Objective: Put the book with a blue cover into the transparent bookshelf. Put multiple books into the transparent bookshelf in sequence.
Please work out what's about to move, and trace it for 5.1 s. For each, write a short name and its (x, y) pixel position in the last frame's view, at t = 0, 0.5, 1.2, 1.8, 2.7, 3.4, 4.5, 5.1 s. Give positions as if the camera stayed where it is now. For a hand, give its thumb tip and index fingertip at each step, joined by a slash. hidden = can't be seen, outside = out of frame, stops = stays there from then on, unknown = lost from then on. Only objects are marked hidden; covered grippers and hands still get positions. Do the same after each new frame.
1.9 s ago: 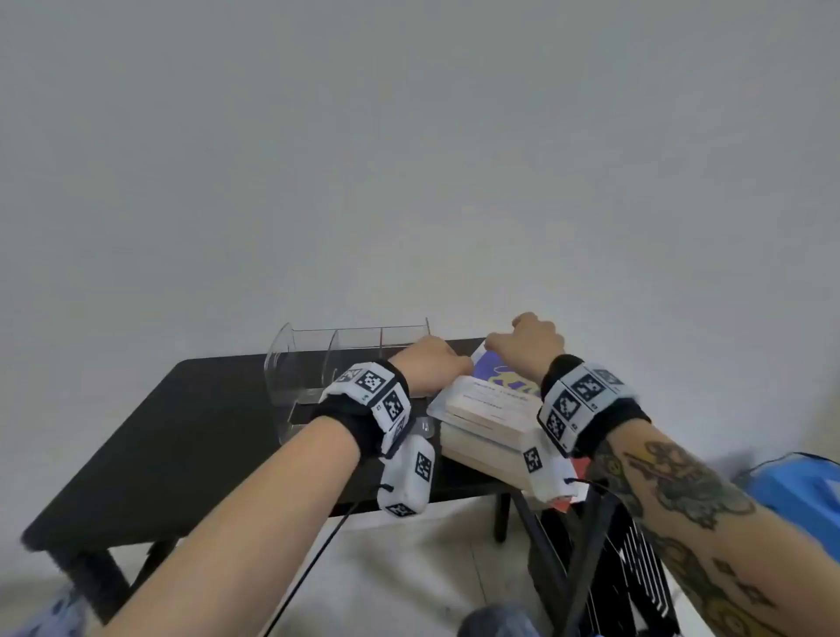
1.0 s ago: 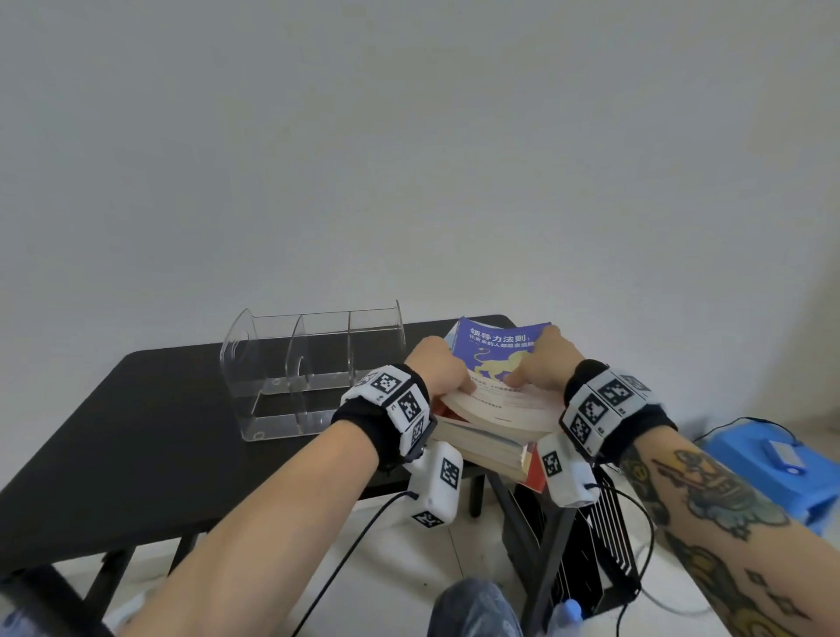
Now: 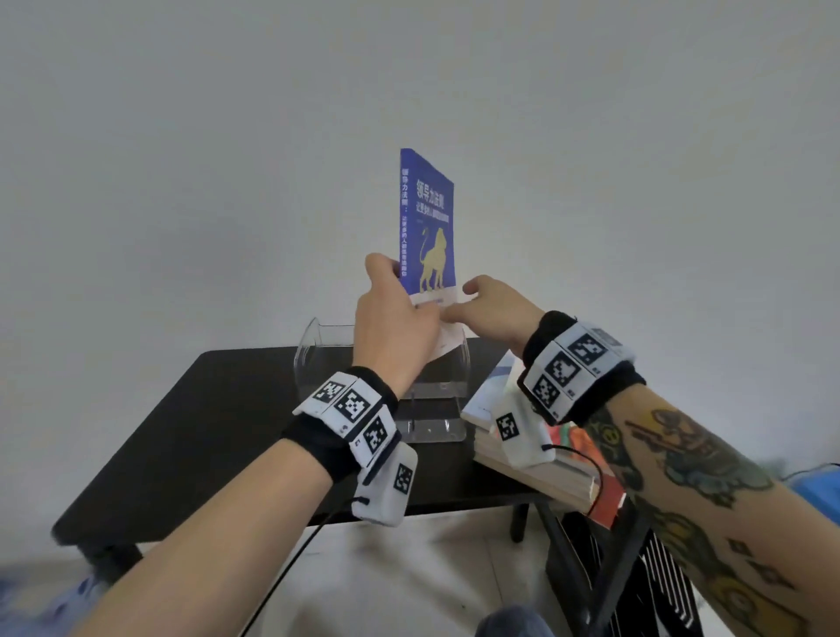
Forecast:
blue book with yellow lion: (429, 250) (453, 311) (458, 340) (461, 335) (462, 330) (463, 367) (467, 341) (467, 348)
book with red-robed figures: (564, 436) (564, 436) (564, 436) (543, 397) (565, 350) (403, 275) (452, 326) (465, 334)
left hand: (423, 299)/(404, 272) (450, 364)/(438, 327) (475, 382)/(454, 339) (473, 377)/(448, 335) (484, 368)/(454, 331) (458, 367)/(439, 326) (469, 393)/(449, 351) (474, 389)/(467, 383)
right hand: (448, 309)/(463, 295) (468, 334)/(464, 338) (474, 332)/(468, 334) (521, 377)/(554, 371) (604, 338)/(607, 338) (476, 281)/(479, 294) (457, 353)/(461, 304) (484, 364)/(492, 294)

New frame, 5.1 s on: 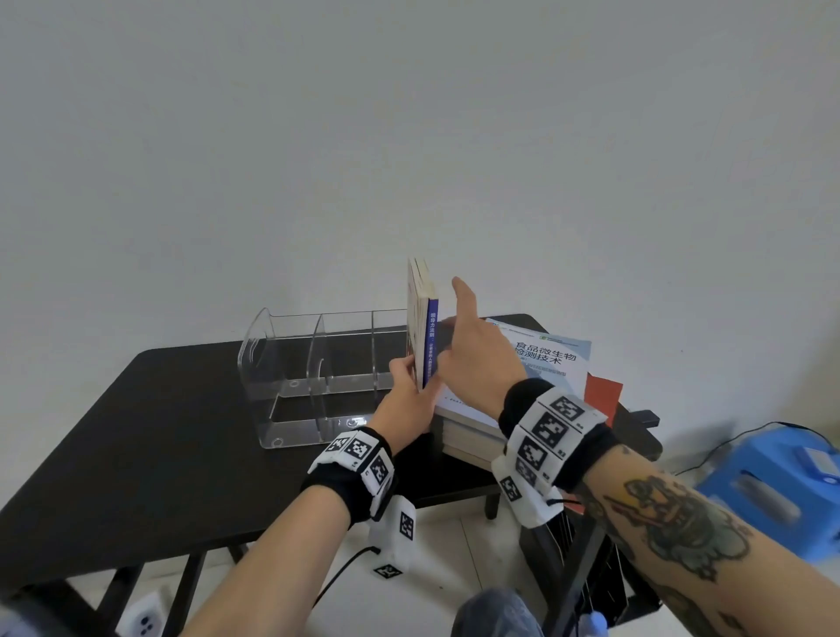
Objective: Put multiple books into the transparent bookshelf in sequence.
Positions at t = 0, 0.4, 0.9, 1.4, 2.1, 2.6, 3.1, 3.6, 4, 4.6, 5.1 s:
blue book with yellow lion: (430, 335) (430, 341) (426, 342) (410, 344) (408, 396) (398, 399) (412, 322) (397, 342) (401, 353) (407, 370) (407, 370)
book with red-robed figures: (419, 326) (419, 323) (420, 324) (421, 321) (405, 360) (413, 324) (420, 288) (424, 307) (426, 321) (429, 342) (429, 342)
light blue textbook: (541, 364) (513, 382) (523, 384) (572, 240) (397, 245) (391, 303) (392, 320) (408, 324) (410, 319) (413, 324) (415, 326)
white cartoon book with green band: hidden hidden hidden (519, 368) (519, 368) (519, 368) (519, 368) (519, 368) (519, 368) (519, 368) (521, 393)
left hand: (440, 378)/(432, 372) (443, 360)/(411, 338) (443, 359)/(411, 338) (447, 360)/(411, 339) (456, 399)/(431, 385) (448, 429)/(408, 358) (437, 415)/(396, 356) (427, 426)/(400, 359) (433, 405)/(400, 358) (438, 403)/(404, 350) (438, 406)/(403, 351)
right hand: (448, 352)/(455, 275) (518, 382)/(566, 355) (545, 401)/(567, 395) (600, 246)/(626, 236) (428, 274)/(436, 293) (413, 320)/(403, 278) (404, 355)/(410, 284) (395, 349)/(423, 268) (393, 366)/(419, 296) (475, 360)/(486, 315) (540, 395)/(581, 403)

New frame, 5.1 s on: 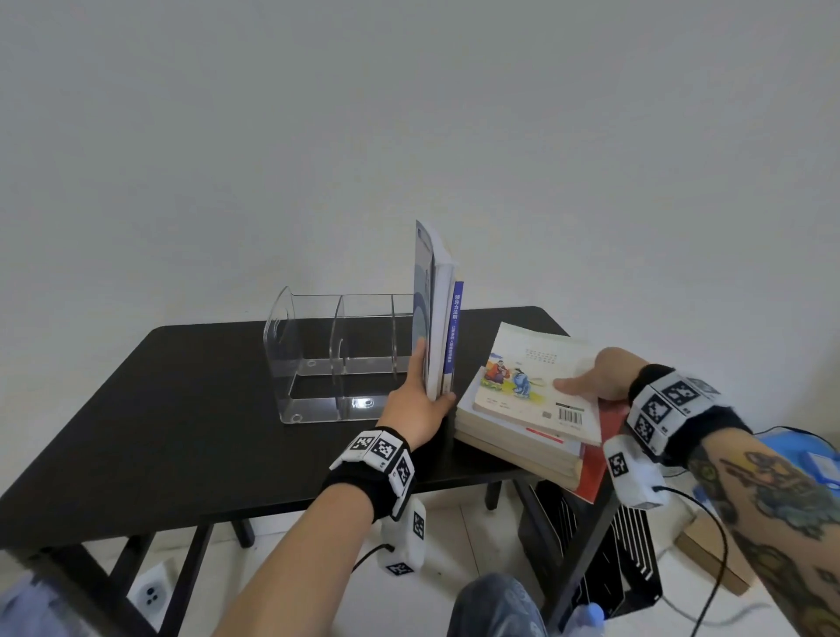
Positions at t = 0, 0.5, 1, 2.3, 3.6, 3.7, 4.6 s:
light blue textbook: (433, 311) (433, 312) (435, 366) (445, 315) stops
white cartoon book with green band: (541, 381) (606, 158) (436, 205) (424, 314) (426, 312) (426, 313) hidden
black and white book: (545, 436) (545, 436) (545, 436) (545, 436) (569, 359) (572, 313) (433, 256)
left hand: (452, 392)/(419, 337) (453, 412)/(421, 339) (455, 412)/(422, 340) (436, 417)/(416, 356) (460, 418)/(420, 343) (461, 420)/(421, 341) (456, 416)/(401, 344)
right hand: (554, 386)/(596, 395) (588, 211)/(600, 214) (438, 278)/(433, 265) (434, 371)/(472, 311) (592, 325)/(601, 338) (592, 286)/(593, 296) (433, 293)/(449, 315)

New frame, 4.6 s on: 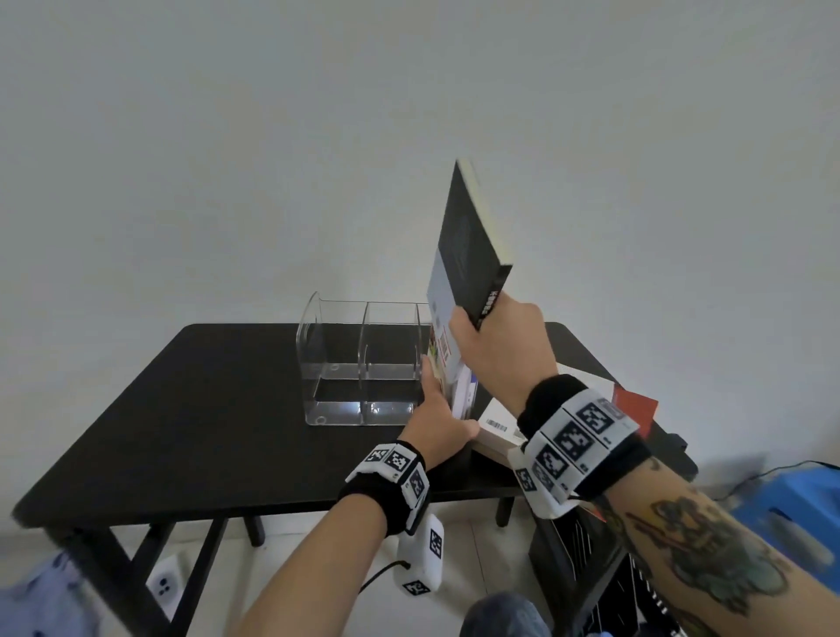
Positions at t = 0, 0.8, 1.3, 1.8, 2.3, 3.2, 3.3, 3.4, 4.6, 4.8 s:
black and white book: (463, 269) (458, 303) (446, 318) (450, 316) (446, 326) (442, 326) (441, 327) (442, 324) hidden hidden
white paperback with barcode: (577, 387) (577, 387) (577, 387) (577, 387) (577, 387) (564, 397) (581, 383) (581, 368) (441, 264) (437, 271)
left hand: (475, 427)/(424, 353) (450, 402)/(444, 359) (443, 404)/(439, 378) (445, 403)/(440, 390) (445, 417)/(432, 365) (445, 424)/(425, 358) (446, 425)/(423, 356) (449, 424)/(425, 356) (446, 418)/(432, 371) (446, 420)/(437, 407)
right hand: (460, 304)/(476, 327) (443, 333)/(486, 254) (450, 347)/(474, 262) (454, 350)/(474, 260) (512, 367)/(523, 333) (586, 387)/(603, 398) (605, 361)/(612, 375) (607, 333)/(611, 350) (441, 307)/(447, 307) (431, 317)/(445, 323)

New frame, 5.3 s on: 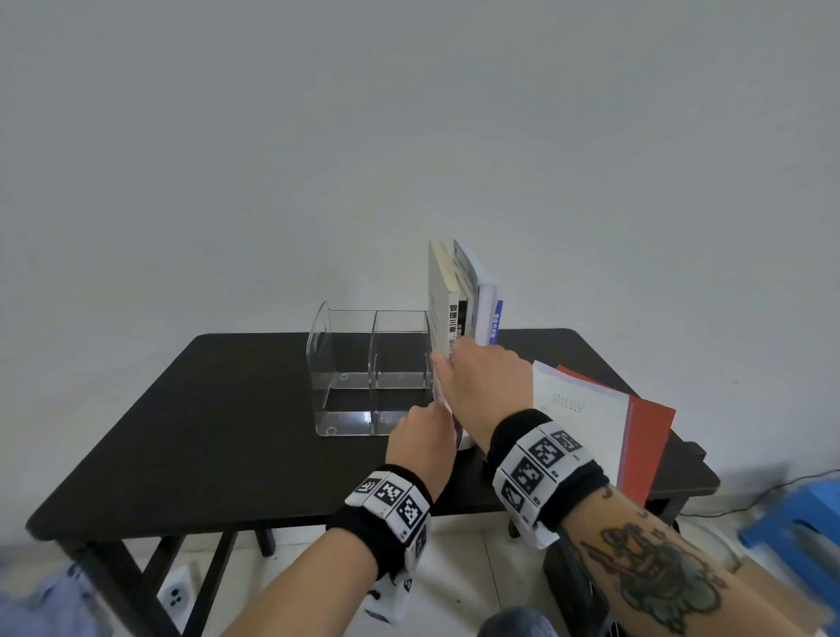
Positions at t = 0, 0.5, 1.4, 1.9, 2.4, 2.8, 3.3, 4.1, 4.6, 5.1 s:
white paperback with barcode: (444, 313) (445, 326) (454, 343) stops
white cartoon book with purple band: (577, 410) (577, 410) (562, 428) (599, 367) (563, 166) (442, 275) (432, 312) (438, 329) stops
left hand: (441, 422)/(442, 435) (438, 417)/(436, 417) (435, 413)/(430, 419) (442, 421)/(435, 427) (446, 422)/(438, 424) (442, 426)/(435, 435) (436, 424)/(426, 435) (444, 417)/(425, 369) (444, 419)/(426, 374) (445, 420)/(430, 385)
right hand: (437, 348)/(457, 362) (446, 368)/(457, 387) (575, 428)/(610, 442) (629, 332)/(635, 348) (515, 254)/(501, 295) (449, 329)/(456, 338) (436, 364)/(440, 383) (428, 366)/(446, 300) (445, 353)/(438, 289) (441, 348)/(449, 278)

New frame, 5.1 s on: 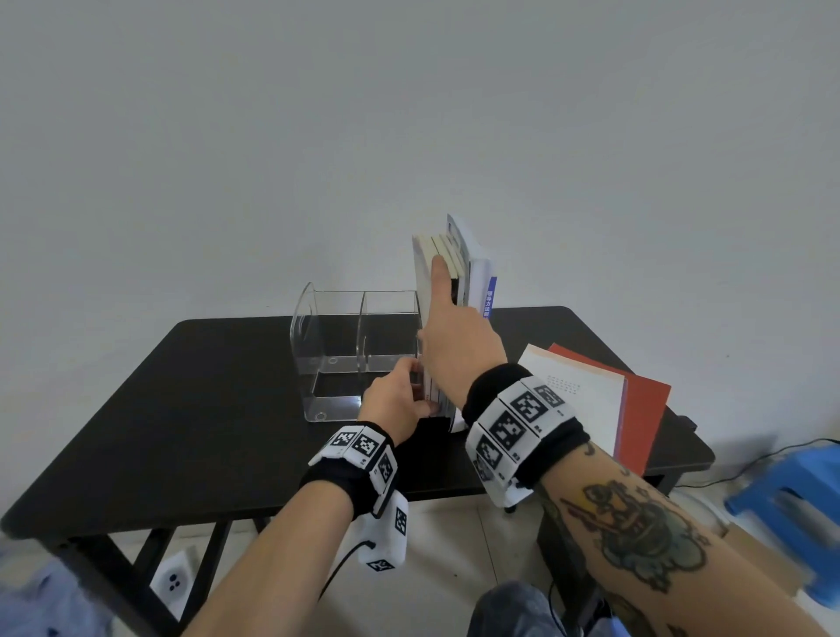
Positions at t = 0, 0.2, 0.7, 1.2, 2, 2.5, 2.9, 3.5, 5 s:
white cartoon book with purple band: (424, 309) (423, 322) (425, 324) (428, 325) stops
white cartoon book with peach band: (574, 394) (574, 394) (553, 410) (573, 393) (426, 252) (412, 305) (419, 311) (420, 320) (418, 323)
thick purple book: (539, 468) (539, 468) (539, 468) (539, 468) (539, 468) (539, 468) (539, 468) (561, 420) (677, 48)
left hand: (437, 402)/(421, 366) (439, 406)/(425, 368) (440, 403)/(426, 367) (443, 405)/(426, 369) (438, 419)/(417, 383) (425, 391)/(422, 372) (434, 397)/(423, 351) (446, 408)/(424, 344) (442, 419)/(415, 346)
right hand: (432, 328)/(438, 253) (450, 322)/(464, 275) (571, 416)/(609, 428) (612, 378)/(627, 393) (439, 307)/(437, 307) (409, 347)/(424, 338) (428, 359)/(436, 371) (542, 404)/(610, 387) (602, 124)/(658, 114)

